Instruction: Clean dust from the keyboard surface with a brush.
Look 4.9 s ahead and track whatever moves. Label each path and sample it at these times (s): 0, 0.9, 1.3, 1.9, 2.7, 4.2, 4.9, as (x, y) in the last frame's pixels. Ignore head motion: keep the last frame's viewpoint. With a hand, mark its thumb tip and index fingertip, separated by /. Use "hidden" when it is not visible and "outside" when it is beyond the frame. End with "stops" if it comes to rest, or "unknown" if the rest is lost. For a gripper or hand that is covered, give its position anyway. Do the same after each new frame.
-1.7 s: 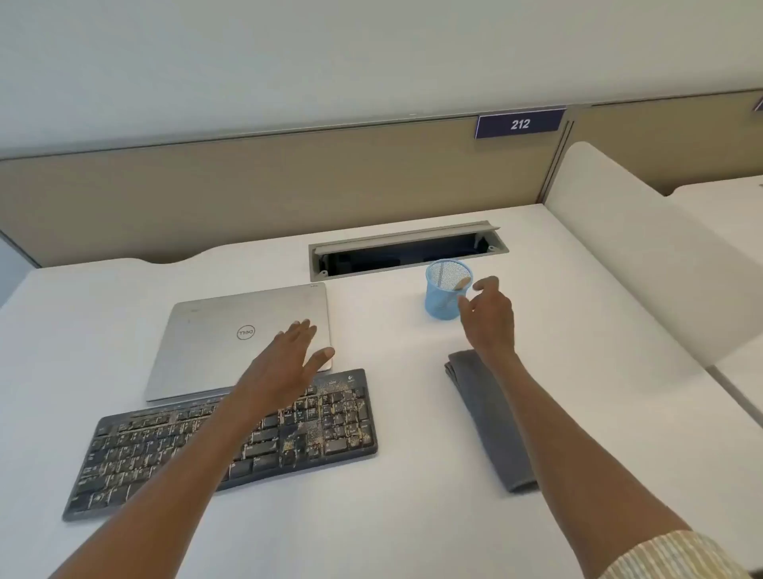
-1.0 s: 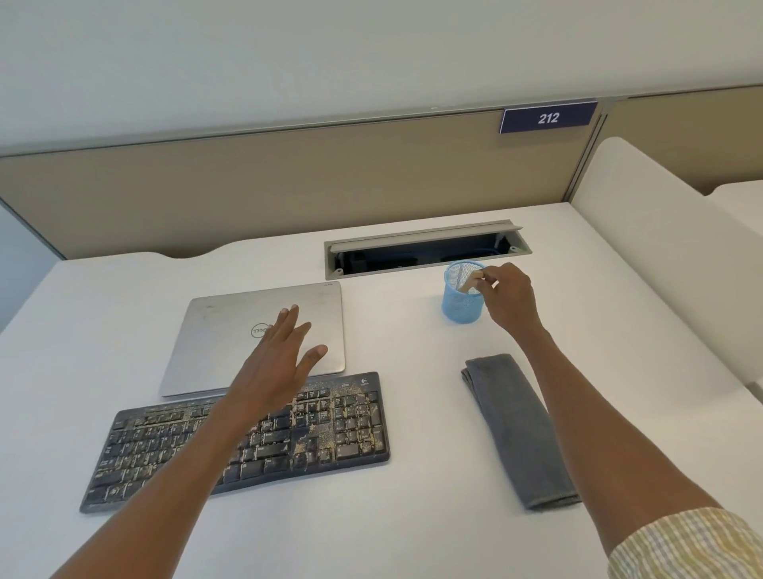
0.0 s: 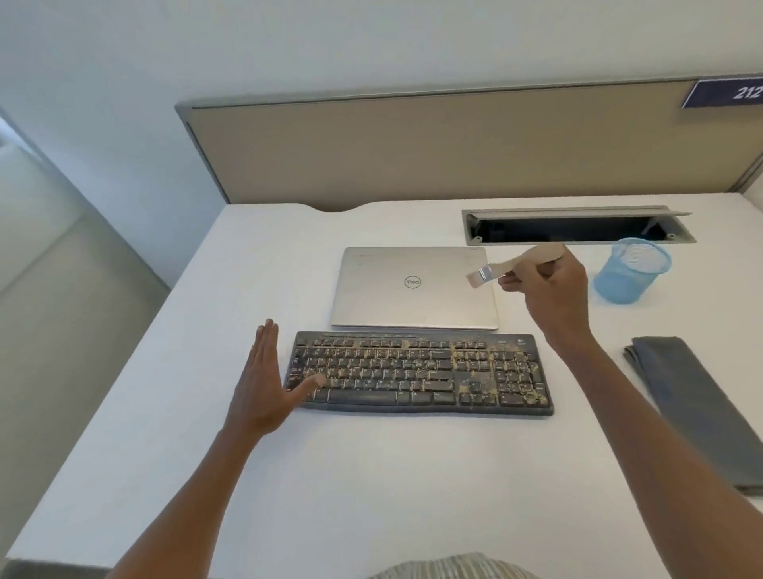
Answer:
small wooden-handled paintbrush: (514, 265) (312, 308) (306, 307) (308, 312) (286, 320) (292, 309) (301, 316)
left hand: (323, 374)/(271, 322) (292, 408)/(268, 373) (297, 406)/(280, 377) stops
right hand: (521, 267)/(519, 262) (313, 305)/(316, 293) (307, 302)/(312, 288) (308, 306)/(308, 291) (292, 317)/(283, 312) (294, 300)/(290, 291) (300, 305)/(299, 296)

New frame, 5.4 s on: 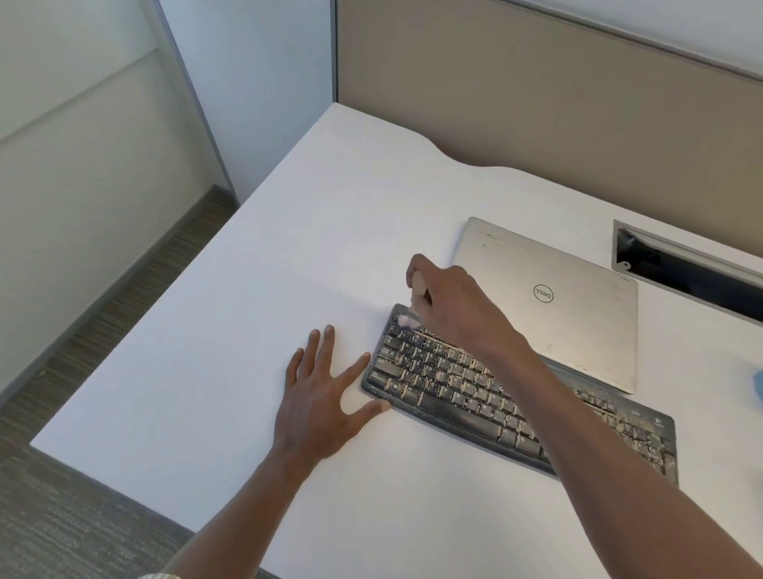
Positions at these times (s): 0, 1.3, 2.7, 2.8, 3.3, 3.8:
small wooden-handled paintbrush: (415, 302) (416, 290) (449, 299) (446, 293) (438, 296) (446, 301)
right hand: (423, 291)/(413, 286) (423, 284)/(422, 274) (456, 291)/(458, 281) (454, 288)/(458, 278) (445, 291)/(449, 281) (455, 294)/(457, 283)

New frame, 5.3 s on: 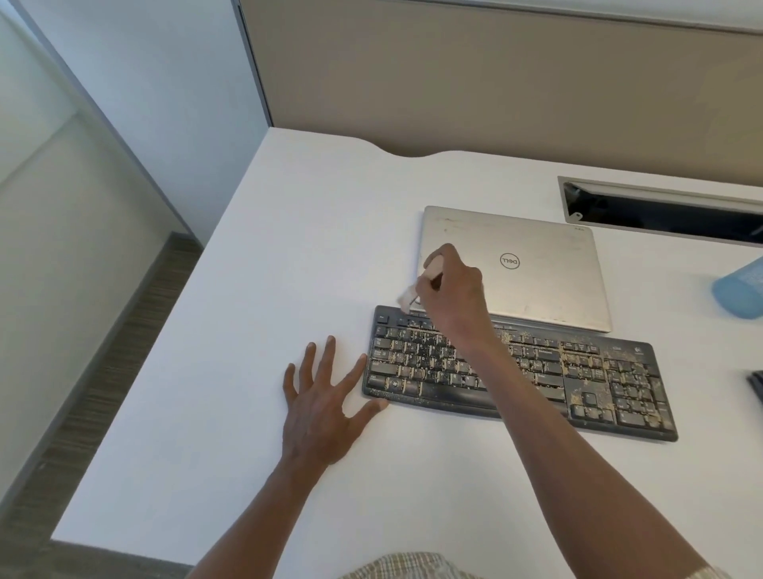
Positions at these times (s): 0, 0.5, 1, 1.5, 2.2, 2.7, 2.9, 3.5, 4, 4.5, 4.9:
small wooden-handled paintbrush: (421, 284) (443, 296) (450, 298) (466, 301) (465, 299) (467, 300) (433, 288) (464, 303) (486, 306) stops
right hand: (429, 278)/(431, 267) (450, 288)/(451, 279) (455, 290)/(460, 280) (471, 297)/(474, 286) (472, 293)/(478, 285) (472, 292)/(478, 283) (438, 284)/(442, 273) (472, 297)/(477, 289) (493, 300)/(499, 291) stops

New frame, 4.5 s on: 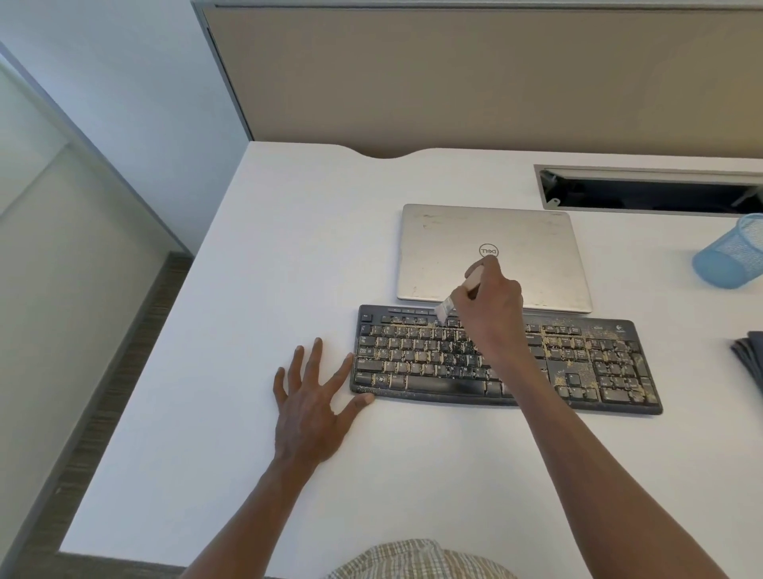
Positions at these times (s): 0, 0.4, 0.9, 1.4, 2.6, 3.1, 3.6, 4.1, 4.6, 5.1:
small wooden-handled paintbrush: (459, 295) (460, 293) (448, 285) (480, 292) (479, 296) (467, 295) (492, 298) (491, 298) (493, 297) (505, 303)
right hand: (464, 285)/(471, 276) (466, 286)/(471, 277) (455, 278)/(458, 270) (488, 285)/(490, 275) (484, 289)/(490, 282) (474, 289)/(477, 282) (500, 292)/(508, 285) (498, 291)/(505, 283) (501, 291)/(505, 284) (512, 297)/(517, 290)

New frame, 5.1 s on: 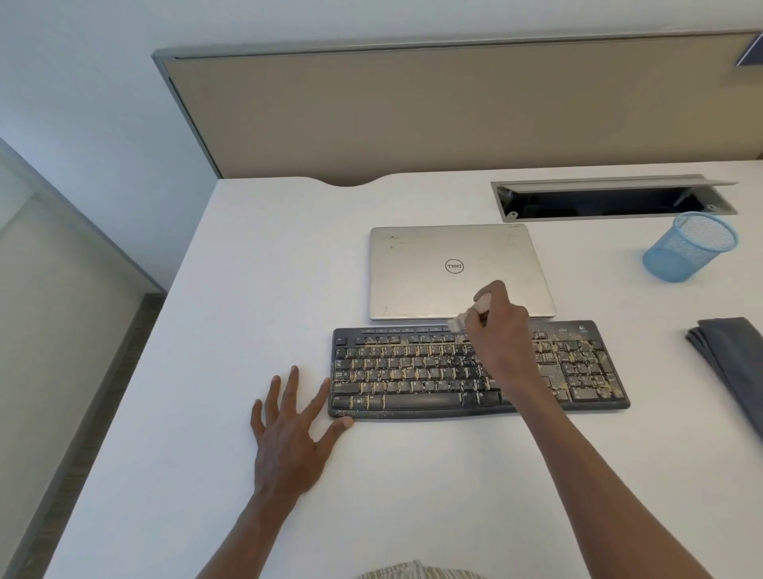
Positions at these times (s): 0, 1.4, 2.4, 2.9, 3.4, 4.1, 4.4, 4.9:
small wooden-handled paintbrush: (470, 314) (452, 320) (472, 306) (500, 312) (492, 307) (521, 311) (536, 302) (558, 300)
right hand: (476, 307)/(480, 300) (466, 312)/(457, 311) (480, 300)/(486, 293) (509, 306)/(516, 299) (500, 300)/(508, 292) (530, 305)/(538, 297) (548, 296)/(553, 287) (565, 295)/(575, 287)

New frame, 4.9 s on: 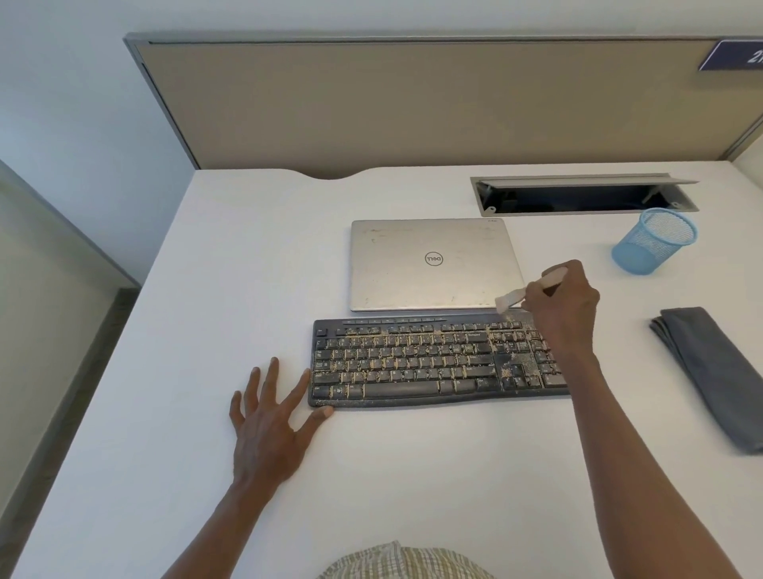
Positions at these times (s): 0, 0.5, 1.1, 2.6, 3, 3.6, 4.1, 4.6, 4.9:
small wooden-handled paintbrush: (531, 290) (427, 294) (362, 296) (378, 293) (387, 293) (393, 293) (409, 292) (409, 294) (412, 300)
right hand: (537, 286)/(546, 278) (436, 291)/(436, 281) (367, 290)/(371, 282) (384, 287)/(390, 278) (392, 285)/(398, 275) (400, 286)/(405, 277) (414, 285)/(421, 275) (414, 288)/(421, 277) (417, 291)/(423, 280)

